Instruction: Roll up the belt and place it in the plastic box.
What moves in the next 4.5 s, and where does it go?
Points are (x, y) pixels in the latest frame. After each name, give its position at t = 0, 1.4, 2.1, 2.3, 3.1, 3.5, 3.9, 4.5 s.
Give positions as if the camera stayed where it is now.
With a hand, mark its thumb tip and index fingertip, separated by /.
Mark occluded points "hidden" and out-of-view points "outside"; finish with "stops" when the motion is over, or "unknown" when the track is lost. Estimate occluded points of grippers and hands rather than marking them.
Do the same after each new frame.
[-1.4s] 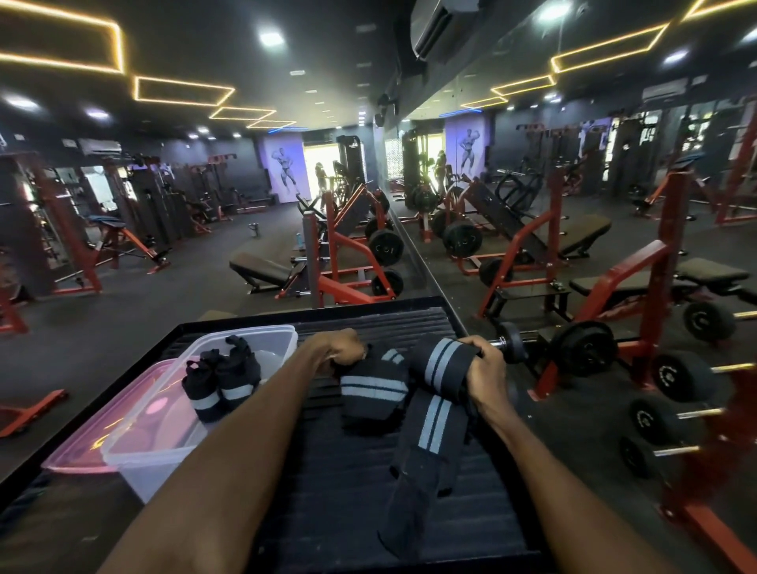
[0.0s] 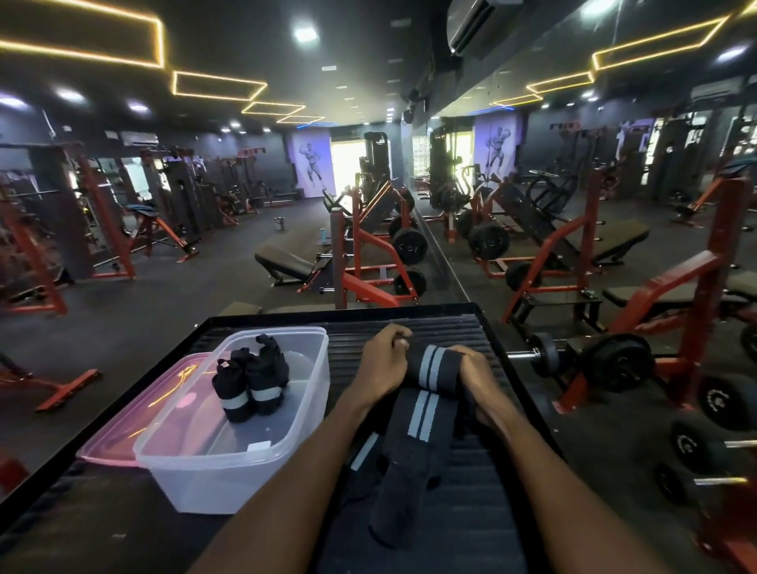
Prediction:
black wrap with grey stripes: (422, 414) (452, 414) (447, 427) stops
left hand: (400, 342)/(410, 338) (455, 355)/(440, 331) (432, 331)/(434, 346) (429, 325)/(431, 355) (426, 336)/(427, 350) (429, 350)/(428, 349) (429, 356)/(427, 345) (430, 340)/(433, 347)
right hand: (453, 362)/(436, 359) (461, 352)/(455, 350) (437, 358)/(434, 344) (437, 355)/(432, 338) (434, 342)/(434, 345) (435, 346)/(435, 346) (430, 348)/(432, 348) (434, 346)/(437, 343)

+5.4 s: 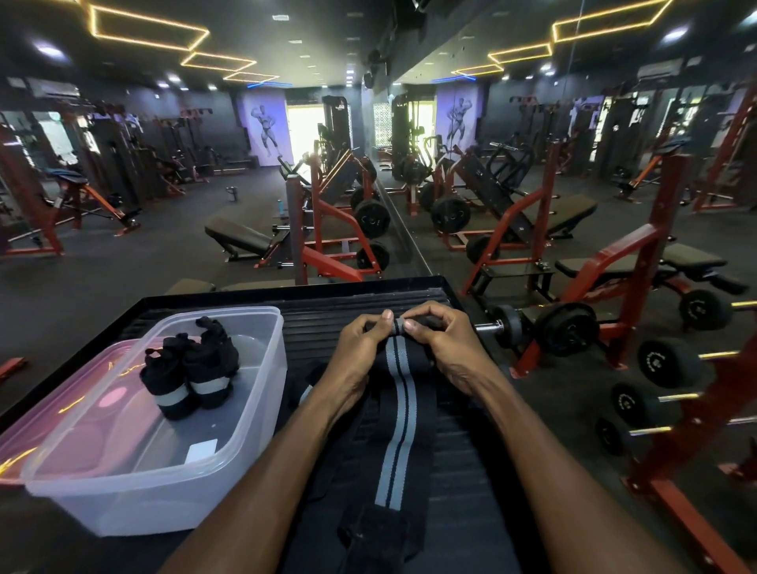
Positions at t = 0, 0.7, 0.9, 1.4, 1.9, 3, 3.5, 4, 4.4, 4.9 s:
black wrap with grey stripes: (403, 417) (397, 413) (405, 412) (406, 408) (398, 409) (390, 414) (400, 408) (398, 404) (399, 404) (408, 401)
left hand: (391, 314)/(398, 325) (385, 322)/(391, 323) (391, 317)/(397, 321) (387, 311)/(394, 321) (379, 315)/(380, 321) (391, 316)/(396, 326) (393, 318)/(396, 329) stops
right hand: (401, 325)/(401, 322) (398, 322)/(399, 322) (402, 324)/(401, 322) (405, 319)/(399, 318) (413, 307)/(394, 320) (396, 329)/(392, 318) (402, 321)/(400, 315) stops

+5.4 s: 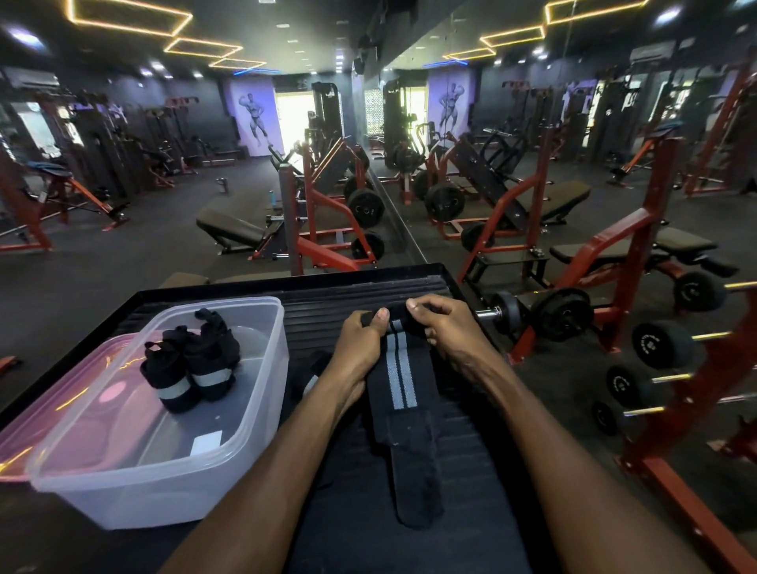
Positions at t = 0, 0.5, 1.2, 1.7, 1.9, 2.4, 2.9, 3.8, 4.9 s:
black wrap with grey stripes: (402, 385) (405, 383) (410, 379) (410, 374) (407, 372) (405, 358) (402, 344) (404, 339) (400, 330)

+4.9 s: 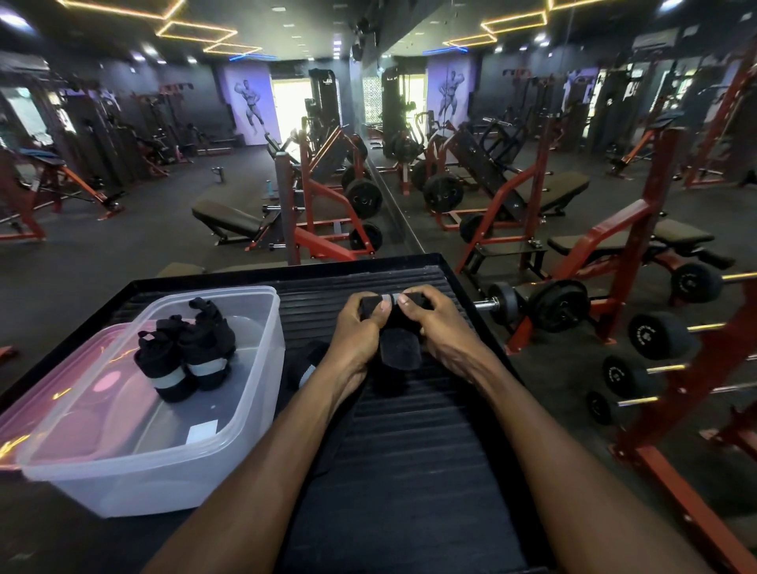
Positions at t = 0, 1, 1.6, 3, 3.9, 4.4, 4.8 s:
black wrap with grey stripes: (397, 320) (394, 310) (397, 308) (422, 314) (446, 327) (461, 335) (461, 335)
black wrap with grey stripes: (307, 369) (307, 369) (307, 369) (307, 369) (341, 393) (348, 386) (358, 374)
left hand: (388, 301)/(389, 301) (392, 309)/(388, 292) (391, 309)/(389, 293) (365, 306)/(362, 306) (339, 301)/(351, 298) (355, 313)/(355, 316) (359, 302)/(369, 302)
right hand: (395, 299)/(396, 301) (395, 304)/(397, 297) (398, 300)/(404, 292) (412, 332)/(424, 307) (374, 365)/(356, 319) (382, 354)/(374, 339) (389, 339)/(379, 331)

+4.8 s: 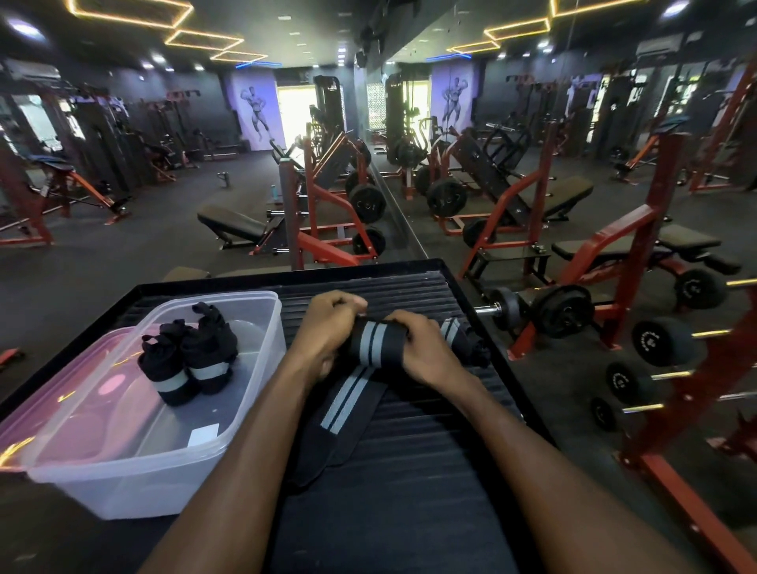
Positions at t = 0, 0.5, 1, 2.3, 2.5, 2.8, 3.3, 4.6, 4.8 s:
black wrap with grey stripes: (358, 379) (402, 388) (372, 402) (403, 405) (404, 406) (406, 406) (405, 409) stops
left hand: (359, 307)/(369, 308) (370, 319)/(390, 301) (351, 321)/(368, 324) (364, 296)/(370, 311) (372, 294)/(374, 305) (368, 298)/(369, 308) (378, 304)/(377, 313) (374, 305)/(374, 308) (377, 310)/(376, 308)
right hand: (389, 344)/(379, 337) (397, 327)/(389, 333) (391, 324)/(383, 293) (387, 296)/(382, 303) (390, 302)/(383, 303) (381, 305)/(377, 310) (387, 317)/(384, 310) (380, 311)/(379, 307) (380, 310)/(378, 309)

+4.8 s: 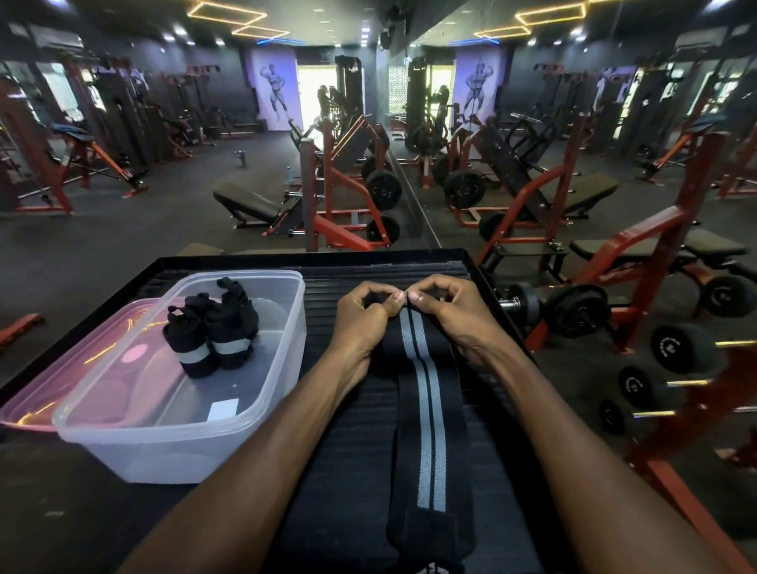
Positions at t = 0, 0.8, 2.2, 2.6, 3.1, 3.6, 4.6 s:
black wrap with grey stripes: (427, 402) (416, 397) (408, 396) (396, 396) (395, 391) (396, 385) (400, 380)
left hand: (403, 297)/(403, 294) (402, 293)/(400, 294) (396, 288)/(391, 284) (392, 286)/(390, 290) stops

